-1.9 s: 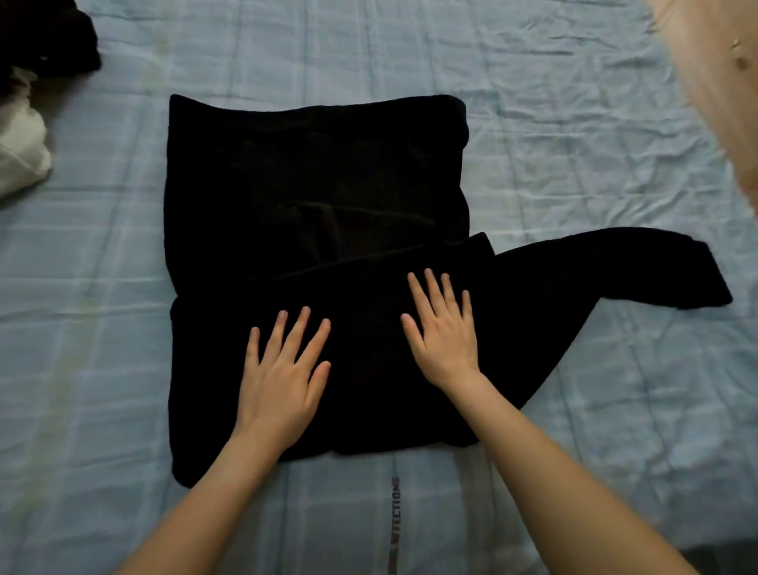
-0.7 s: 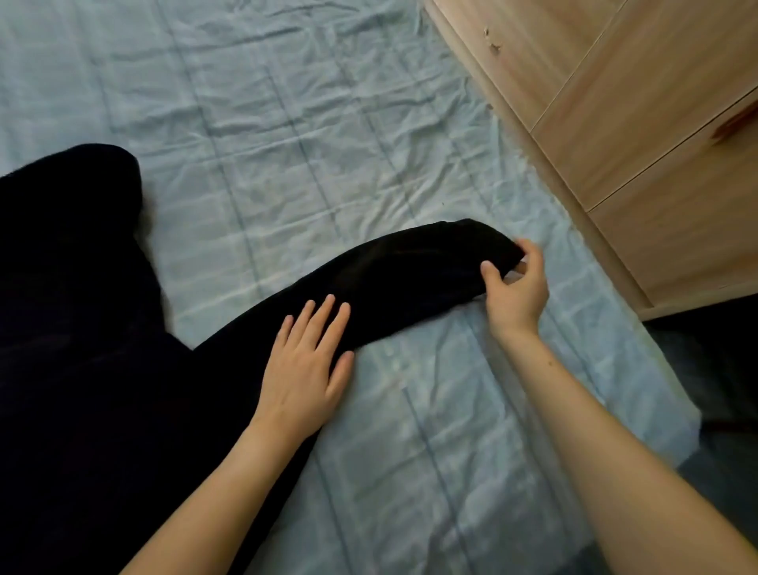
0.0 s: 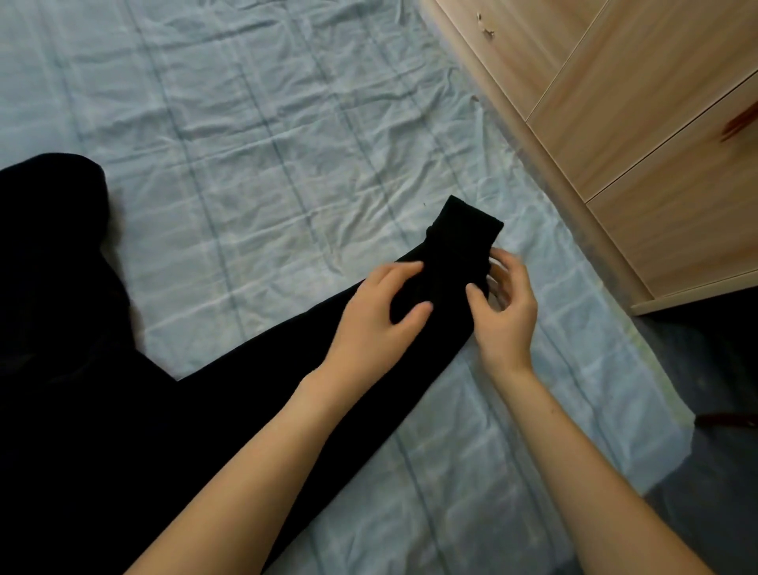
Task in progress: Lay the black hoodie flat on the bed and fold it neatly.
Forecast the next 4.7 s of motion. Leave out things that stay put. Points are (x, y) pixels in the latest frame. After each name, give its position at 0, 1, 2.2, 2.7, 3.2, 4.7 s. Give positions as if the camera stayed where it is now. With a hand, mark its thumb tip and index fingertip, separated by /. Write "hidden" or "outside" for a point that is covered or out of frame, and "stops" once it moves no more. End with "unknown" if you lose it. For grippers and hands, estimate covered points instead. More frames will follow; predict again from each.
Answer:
black hoodie: (71, 409) outside (41, 461) (41, 461) (59, 405) outside
left hand: (428, 307)/(422, 268) outside outside outside outside outside
right hand: (472, 288)/(484, 256) outside outside outside outside outside

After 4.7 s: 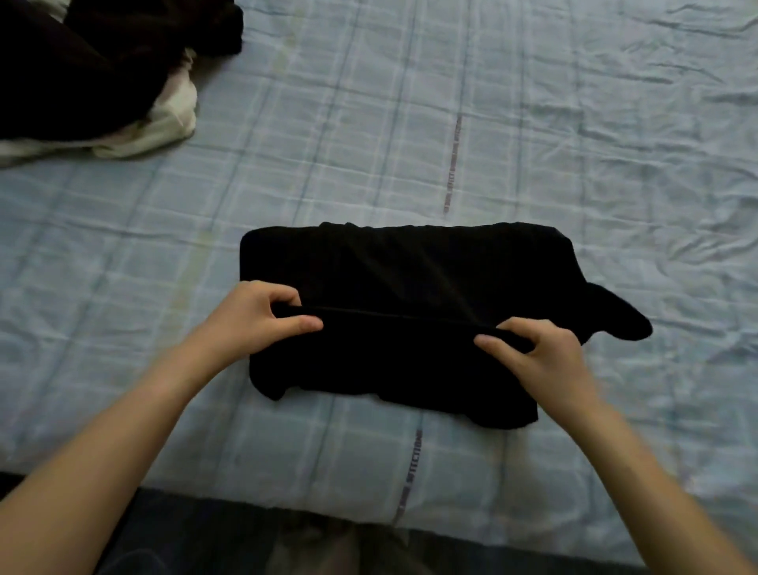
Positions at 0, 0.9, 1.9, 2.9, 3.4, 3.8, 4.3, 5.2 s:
black hoodie: (415, 320) (398, 331) (398, 327) (398, 326) (390, 337) (390, 337) (390, 337) (380, 337)
left hand: (325, 323)/(289, 324) (376, 323)/(380, 286) (272, 228)/(275, 228) (315, 378)/(342, 354) (331, 402)/(327, 352) (359, 296)/(361, 258) (362, 373)/(336, 342) (385, 398)/(343, 403)
right hand: (476, 339)/(488, 343) (420, 313)/(422, 276) (539, 247)/(532, 244) (492, 393)/(486, 372) (460, 381)/(461, 359) (413, 285)/(409, 250) (388, 283)/(369, 232) (395, 296)/(366, 241)

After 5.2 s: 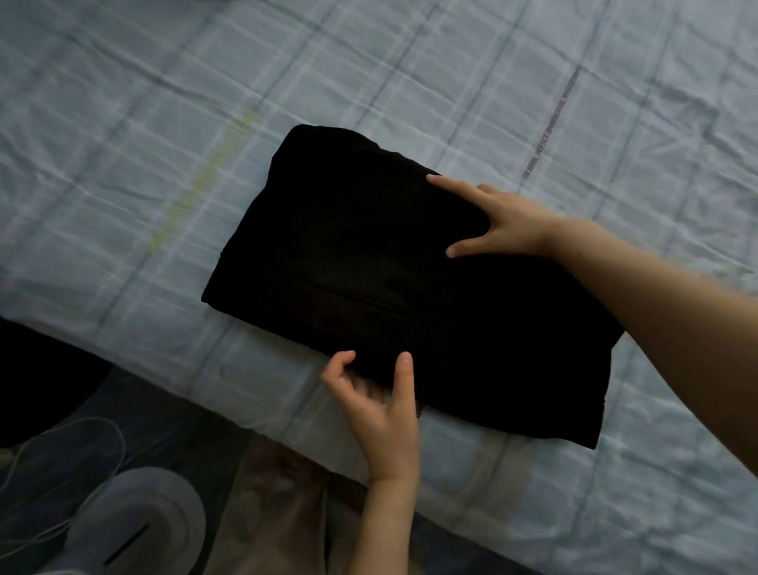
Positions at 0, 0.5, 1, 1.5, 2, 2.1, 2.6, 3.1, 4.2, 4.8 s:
black hoodie: (415, 290) (425, 287) (552, 354) hidden hidden hidden hidden outside outside outside
left hand: (408, 357)/(361, 348) (437, 345)/(382, 297) (523, 320)/(514, 75) unknown
right hand: (447, 251)/(435, 176) (474, 256)/(453, 185) outside unknown

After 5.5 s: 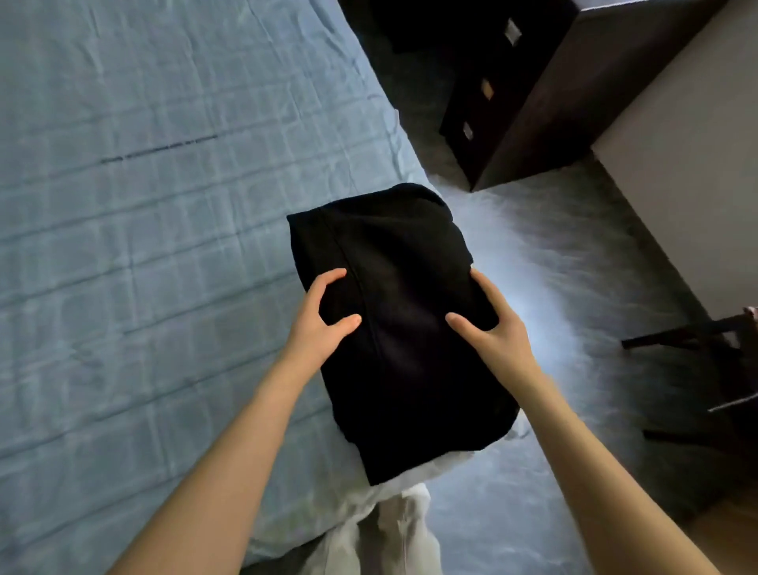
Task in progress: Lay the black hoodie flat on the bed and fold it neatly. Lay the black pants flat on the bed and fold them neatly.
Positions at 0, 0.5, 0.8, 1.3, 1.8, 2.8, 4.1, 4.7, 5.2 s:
black hoodie: (403, 332) (408, 329) (410, 339) (407, 348) stops
left hand: (358, 320)/(349, 273) (384, 336)/(340, 299) (385, 349)/(337, 317) (387, 335)/(372, 306) (378, 283)/(367, 273) unknown
right hand: (449, 316)/(472, 270) (456, 344)/(469, 300) (457, 349)/(472, 305) (419, 323)/(419, 291) (422, 292)/(417, 266) unknown

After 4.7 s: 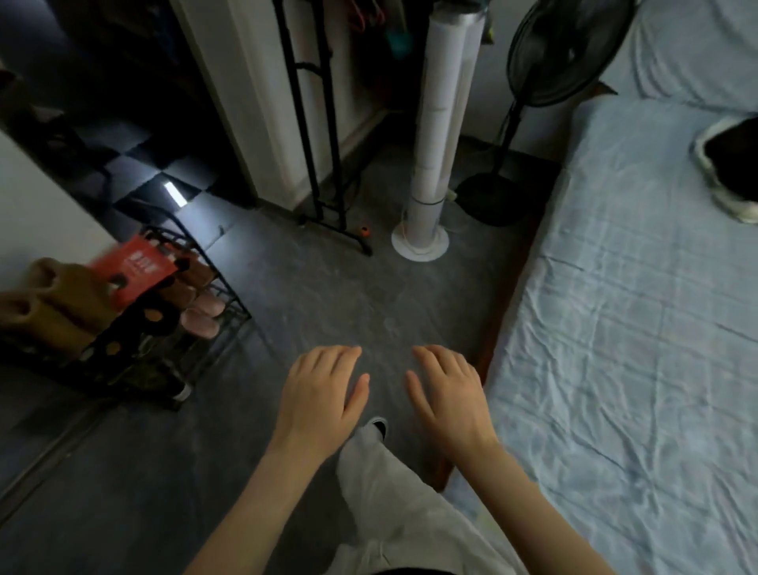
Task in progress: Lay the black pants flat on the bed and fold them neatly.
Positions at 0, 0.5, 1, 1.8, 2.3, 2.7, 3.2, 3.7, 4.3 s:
brownish-black pants: (737, 157) (737, 157) (737, 157) (737, 157) (737, 157) (737, 157) (737, 157) (737, 157) outside
left hand: (363, 374)/(355, 354) (440, 168)/(438, 166) (535, 101)/(539, 107) (684, 88)/(687, 97) (711, 88)/(709, 101) outside outside (744, 152)/(753, 149) (746, 133)/(747, 122)
right hand: (410, 370)/(414, 352) (471, 177)/(476, 182) (556, 121)/(566, 131) (696, 113)/(705, 124) (720, 116)/(731, 122) outside outside outside outside

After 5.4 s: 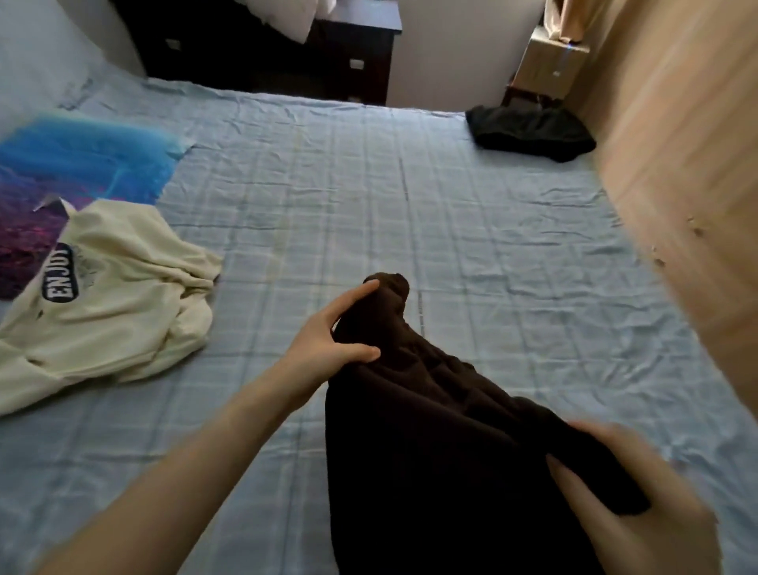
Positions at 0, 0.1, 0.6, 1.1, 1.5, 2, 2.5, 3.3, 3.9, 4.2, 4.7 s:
brownish-black pants: (450, 474) (440, 459) (427, 469) (433, 361) (442, 367) (442, 367) (447, 374) (445, 389) (441, 430) (448, 466) (444, 450)
left hand: (376, 356)/(378, 285) (384, 358)/(382, 296) (388, 363)/(363, 347) (394, 249)/(395, 247) (425, 310)/(418, 288) (418, 357)/(408, 332) (449, 478)/(427, 423) (422, 486)/(421, 431) (427, 574)/(409, 494) (434, 561)/(413, 498) outside/(417, 547)
right hand: (534, 462)/(559, 426) (515, 465)/(529, 443) (445, 367)/(465, 356) (465, 249)/(462, 246) (437, 303)/(447, 283) (445, 371)/(450, 348) (481, 484)/(510, 424) (475, 507)/(477, 454) (466, 561)/(493, 496) (488, 549)/(503, 504) outside

